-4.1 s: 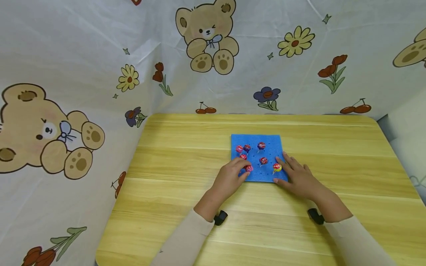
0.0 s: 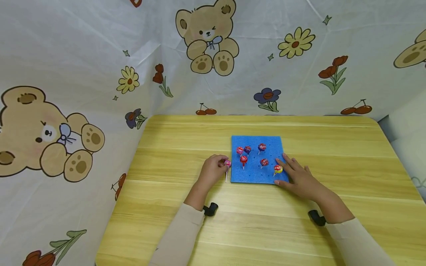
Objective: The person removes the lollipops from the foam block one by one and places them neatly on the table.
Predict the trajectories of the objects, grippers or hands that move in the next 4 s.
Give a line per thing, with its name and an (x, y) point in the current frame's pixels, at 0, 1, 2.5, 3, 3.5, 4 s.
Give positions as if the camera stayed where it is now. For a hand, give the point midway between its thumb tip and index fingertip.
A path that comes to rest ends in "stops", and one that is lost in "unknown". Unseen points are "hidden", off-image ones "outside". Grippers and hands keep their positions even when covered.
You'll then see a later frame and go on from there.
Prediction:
left hand: (231, 163) (230, 156) (246, 159) (249, 161) (249, 160) (247, 158)

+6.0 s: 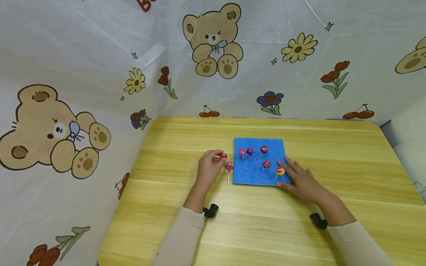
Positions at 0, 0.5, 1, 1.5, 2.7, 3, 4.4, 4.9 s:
red lollipop: (223, 156) (220, 160) (221, 163) stops
left hand: (227, 156) (225, 160) (226, 164) (227, 164) (223, 157) (225, 156) (242, 153) (245, 151)

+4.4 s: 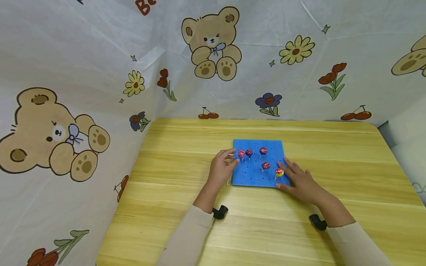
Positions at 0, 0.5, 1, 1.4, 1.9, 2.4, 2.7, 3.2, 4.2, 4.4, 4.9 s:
pink lollipop: (241, 154) (241, 154) (241, 154) (242, 155) (241, 154) (241, 152) (240, 151) (235, 151) (218, 154) (216, 156) (214, 159)
left hand: (241, 155) (245, 153) (246, 154) (247, 154) (247, 154) (246, 152) (246, 151) (240, 151) (222, 153) (221, 154) (219, 160)

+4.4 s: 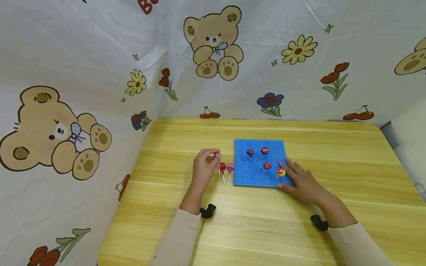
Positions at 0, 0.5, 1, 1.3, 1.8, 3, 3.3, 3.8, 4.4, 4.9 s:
pink lollipop: (218, 155) (215, 158) (214, 164) (215, 165) (216, 165) hidden hidden hidden (216, 167) (216, 167)
left hand: (223, 154) (221, 159) (219, 164) (219, 166) (220, 166) (227, 158) (233, 157) (243, 155) (250, 154) (255, 151)

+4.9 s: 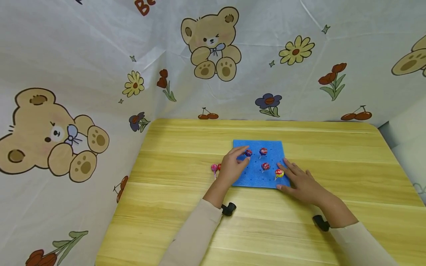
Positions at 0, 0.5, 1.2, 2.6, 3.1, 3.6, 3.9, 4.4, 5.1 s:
purple lollipop: (248, 153) (248, 153) (249, 153) (242, 150) (232, 150) (223, 151) (217, 152) (210, 157) (206, 163)
left hand: (253, 152) (254, 153) (255, 153) (248, 150) (237, 149) (229, 150) (223, 151) (215, 155) (212, 162)

